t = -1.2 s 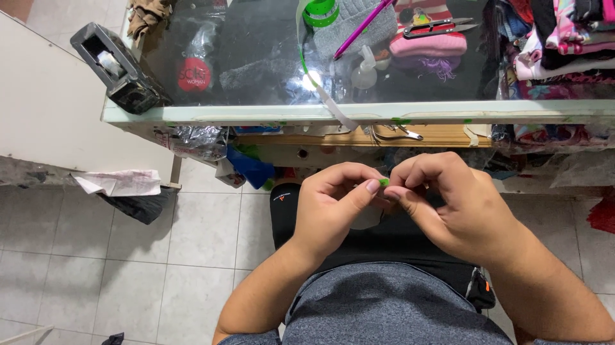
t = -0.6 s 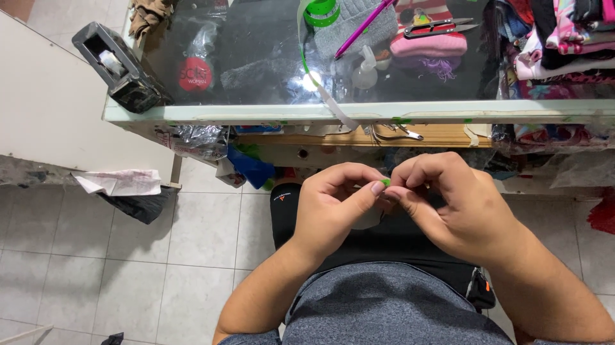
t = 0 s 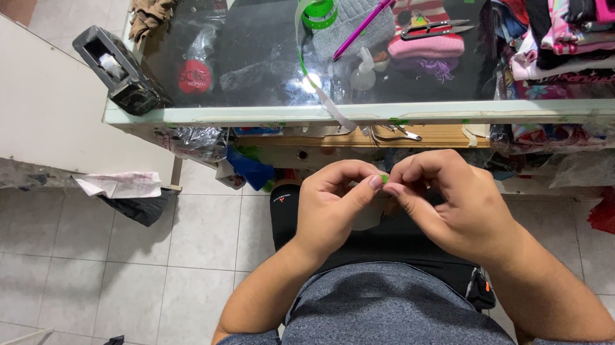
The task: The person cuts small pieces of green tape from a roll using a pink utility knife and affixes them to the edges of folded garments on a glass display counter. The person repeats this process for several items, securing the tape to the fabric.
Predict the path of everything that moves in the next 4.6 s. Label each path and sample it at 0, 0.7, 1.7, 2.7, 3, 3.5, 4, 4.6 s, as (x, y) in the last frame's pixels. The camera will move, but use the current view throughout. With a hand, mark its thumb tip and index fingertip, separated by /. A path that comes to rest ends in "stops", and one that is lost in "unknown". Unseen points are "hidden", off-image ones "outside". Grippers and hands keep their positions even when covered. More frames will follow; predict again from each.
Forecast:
small piece of green tape: (384, 178) (477, 170) outside outside outside outside outside hidden
left hand: (379, 180)/(380, 179) (480, 172)/(482, 174) outside outside outside outside outside outside
right hand: (393, 193)/(409, 176) (486, 174)/(478, 175) outside outside outside outside outside outside

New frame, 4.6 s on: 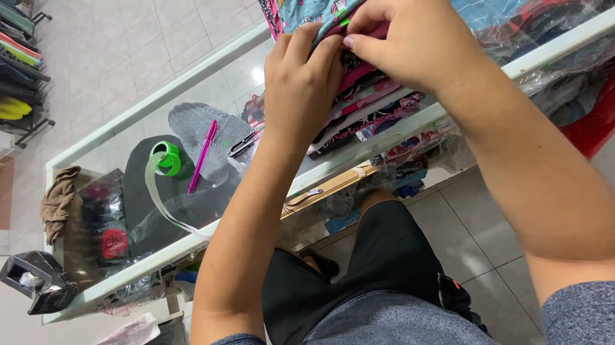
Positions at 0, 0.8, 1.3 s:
left hand: (337, 47)/(337, 39) (333, 47)/(332, 38) (328, 64)/(329, 63)

